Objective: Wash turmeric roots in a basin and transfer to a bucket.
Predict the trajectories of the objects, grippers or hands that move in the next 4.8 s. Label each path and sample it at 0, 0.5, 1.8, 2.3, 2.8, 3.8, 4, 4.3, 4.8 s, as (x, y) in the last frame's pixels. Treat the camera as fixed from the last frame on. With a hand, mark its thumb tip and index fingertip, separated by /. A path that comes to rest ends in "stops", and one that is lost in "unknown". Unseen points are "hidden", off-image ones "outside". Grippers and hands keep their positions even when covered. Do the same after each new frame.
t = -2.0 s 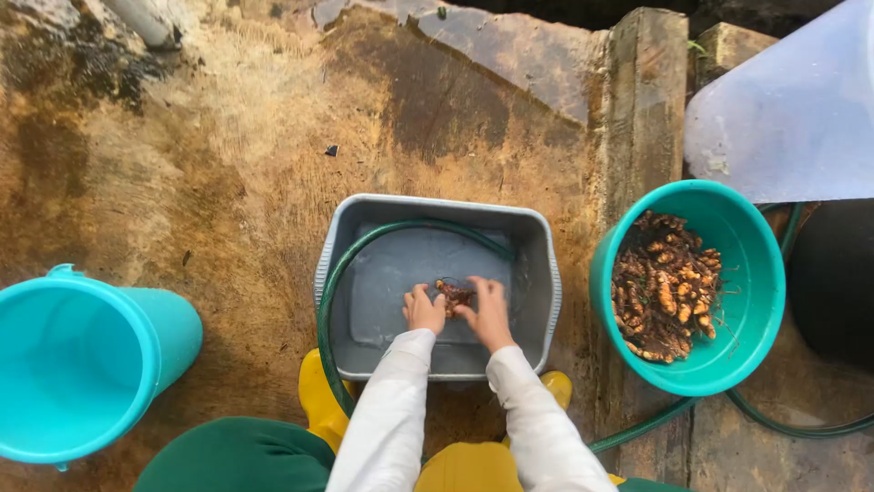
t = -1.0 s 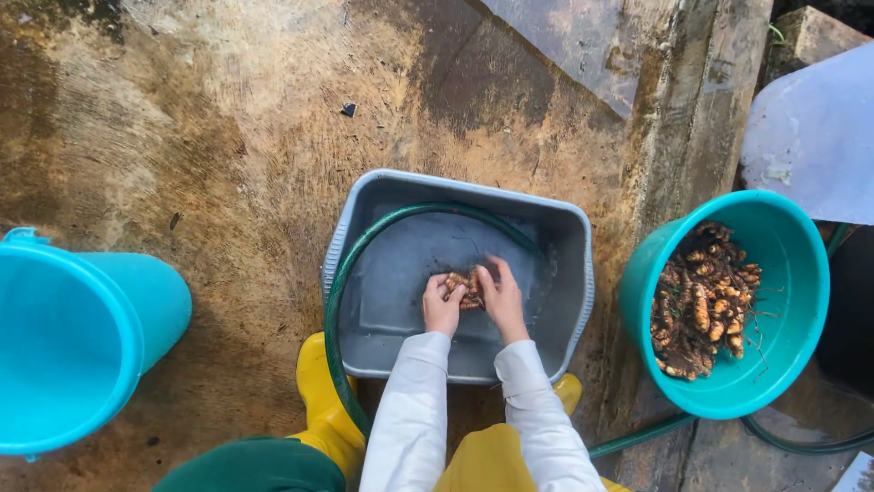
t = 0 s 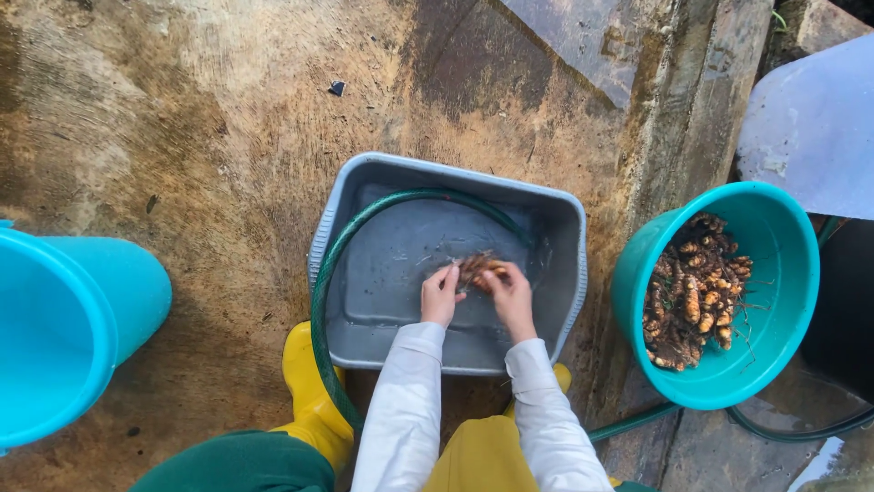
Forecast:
muddy turmeric root cluster: (475, 271) (476, 280) (459, 281) (455, 279) (455, 271) (455, 280) (455, 276) (462, 273) (462, 276)
left hand: (461, 271)/(461, 267) (462, 283)/(459, 273) (463, 282)/(455, 274) (457, 276)/(453, 277) (451, 268)/(446, 265) (453, 271)/(444, 271) (450, 266)/(446, 270) (462, 277)/(454, 268) (427, 266)/(439, 265)
right hand: (484, 277)/(488, 265) (470, 286)/(481, 272) (475, 277)/(476, 274) (467, 274)/(465, 261) (488, 272)/(492, 263) (465, 272)/(468, 274) (464, 277)/(463, 274) (485, 263)/(477, 270) (468, 275)/(466, 271)

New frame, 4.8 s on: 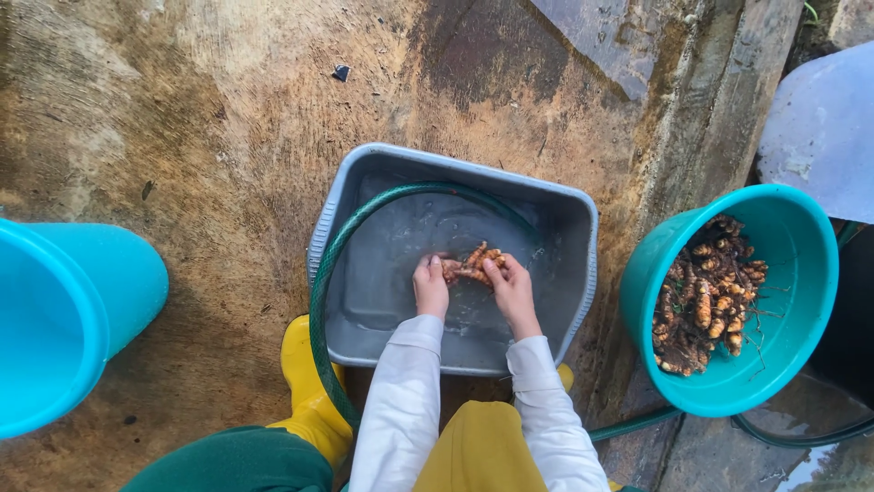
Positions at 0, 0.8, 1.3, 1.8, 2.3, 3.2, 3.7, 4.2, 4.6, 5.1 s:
muddy turmeric root cluster: (472, 267) (464, 284) (471, 282) (470, 280) (479, 280) (479, 275) (480, 276) (475, 280) (468, 270) (466, 279)
left hand: (436, 255)/(449, 255) (449, 258)/(456, 258) (468, 267)/(467, 262) (467, 270)/(466, 257) (475, 276)/(477, 262) (479, 276)/(475, 272) (475, 272)/(471, 272) (457, 262)/(468, 278) (461, 269)/(465, 267) (458, 260)/(466, 265)
right hand: (479, 266)/(477, 262) (469, 278)/(479, 272) (483, 258)/(484, 264) (478, 262)/(483, 264) (486, 258)/(489, 258) (488, 259)/(485, 271) (482, 272)/(479, 282) (485, 268)/(479, 271) stops

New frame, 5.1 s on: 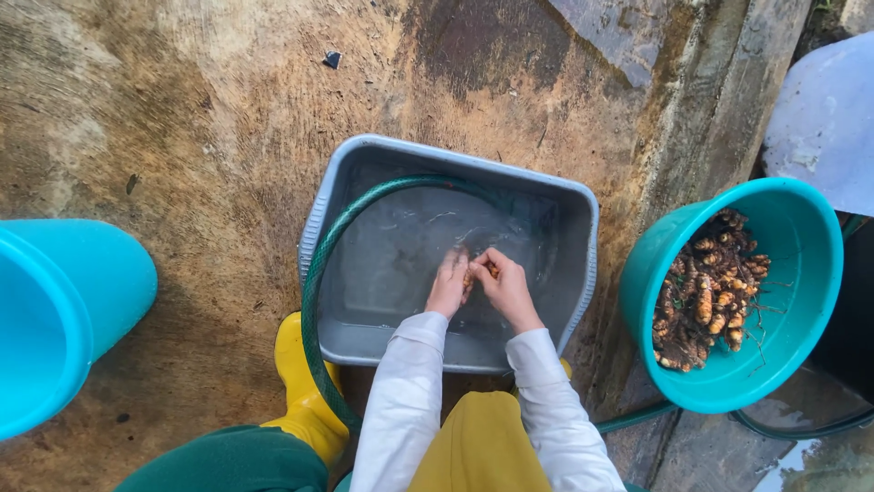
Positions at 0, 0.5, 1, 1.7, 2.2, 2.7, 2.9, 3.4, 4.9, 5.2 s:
muddy turmeric root cluster: (470, 275) (473, 280) (472, 283) (474, 279) (511, 282) (502, 294) (491, 289) (503, 275) (494, 294) (481, 289)
left hand: (462, 256)/(469, 260) (466, 259)/(474, 286) (464, 268)/(467, 255) (467, 258)/(469, 284) (454, 256)/(459, 262) (496, 315)/(494, 307) (494, 308)/(497, 290) (450, 258)/(426, 236) (469, 277)/(482, 274) (467, 274)/(471, 275)
right hand: (472, 265)/(477, 266) (468, 251)/(471, 247) (473, 264)/(477, 272) (481, 273)/(476, 268) (529, 252)/(510, 270) (526, 267)/(500, 268) (512, 262)/(499, 275) (488, 270)/(496, 273) (528, 275)/(501, 273) (495, 277)/(485, 277)

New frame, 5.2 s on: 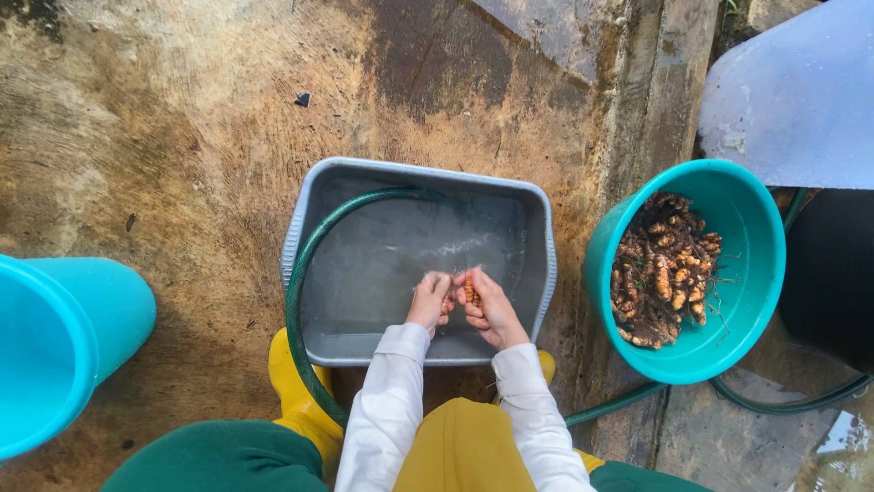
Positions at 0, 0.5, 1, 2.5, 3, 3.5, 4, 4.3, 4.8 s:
muddy turmeric root cluster: (464, 294) (493, 300) (482, 287) (36, 396) stops
branched orange turmeric root cluster: hidden hidden hidden (664, 293) (443, 310) (433, 302) (435, 312) (439, 308) (429, 307)
left hand: (447, 279)/(452, 280) (443, 261)/(436, 262) (440, 249)/(446, 263) (153, 232)/(98, 232) (423, 303)/(421, 295) (429, 307)/(420, 300) (424, 300)/(428, 301) (441, 312)/(433, 297) (431, 303)/(421, 294)
right hand: (471, 278)/(462, 279) (491, 276)/(479, 267) (519, 264)/(475, 259) (692, 311)/(689, 300) (457, 310)/(456, 302) (431, 305)/(434, 288) (433, 319)/(439, 300) (444, 314)/(446, 297) (437, 316)/(438, 303)

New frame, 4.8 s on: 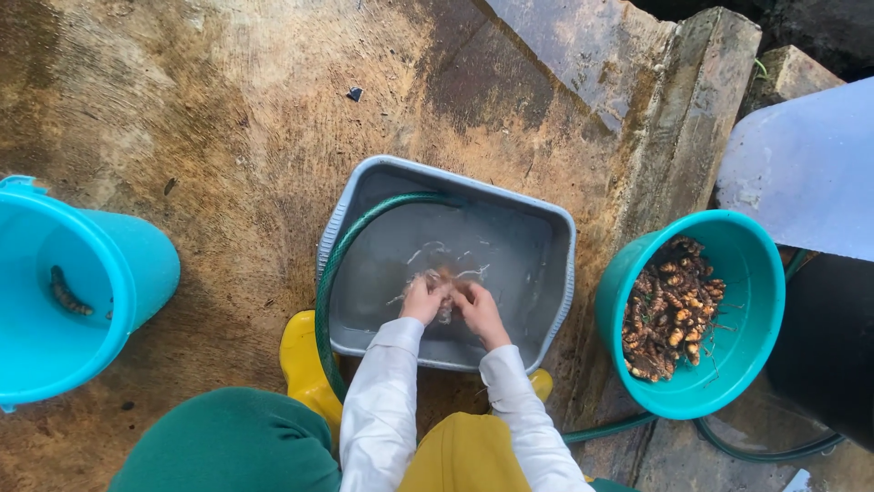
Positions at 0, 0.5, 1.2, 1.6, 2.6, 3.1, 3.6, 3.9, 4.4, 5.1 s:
branched orange turmeric root cluster: (445, 286) (449, 275) (451, 289) (455, 280) (463, 290) (462, 288) (456, 285) (462, 278) (487, 285) (463, 275)
left hand: (448, 283)/(437, 274) (456, 274)/(448, 265) (436, 260)/(444, 274) (454, 280)/(449, 270) (450, 283)/(447, 278) (460, 271)/(451, 281) (450, 273)/(443, 272) (457, 277)/(454, 266) (442, 279)/(448, 254) (463, 262)/(449, 276)
right hand: (453, 294)/(456, 283) (464, 289)/(467, 278) (451, 280)/(449, 272) (469, 267)/(461, 264) (459, 295)/(459, 282) (459, 287)/(467, 279) (505, 261)/(500, 274) (490, 280)/(496, 264) (497, 284)/(503, 274) (469, 284)/(483, 275)

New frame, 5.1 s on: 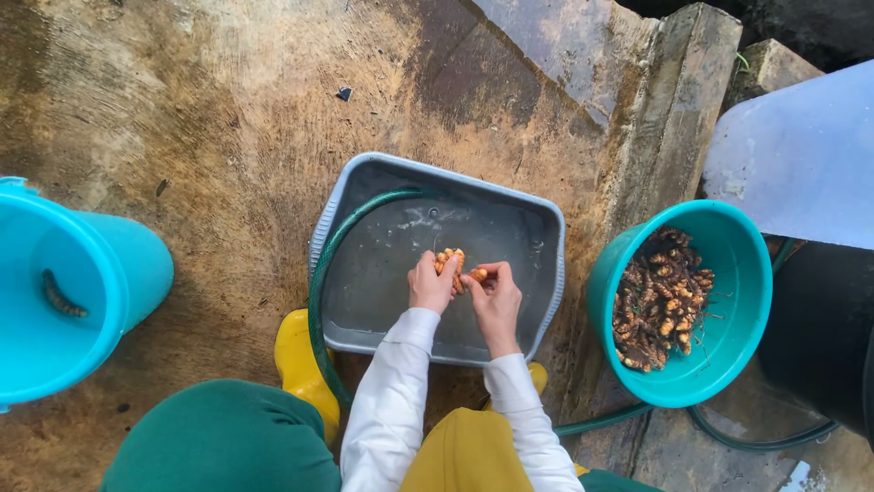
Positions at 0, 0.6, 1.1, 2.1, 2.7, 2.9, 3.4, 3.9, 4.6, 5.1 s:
branched orange turmeric root cluster: (457, 269) (457, 272) (472, 269) (450, 273) (463, 280) (464, 292) (466, 286) (454, 279) stops
left hand: (457, 256)/(443, 270) (445, 265)/(443, 269) (432, 272)/(412, 241) (450, 268)/(438, 269) (447, 266)/(455, 277) (450, 266)/(467, 281) (448, 264)/(463, 281) (438, 263)/(452, 266) stops
right hand: (464, 278)/(478, 270) (478, 266)/(470, 267) (466, 275)/(473, 265) (461, 282)/(471, 274) (468, 272)/(465, 273) (459, 273)/(456, 272) (464, 292)/(460, 269) (466, 285)/(468, 291) (462, 287)/(457, 291) (460, 284)/(457, 290)

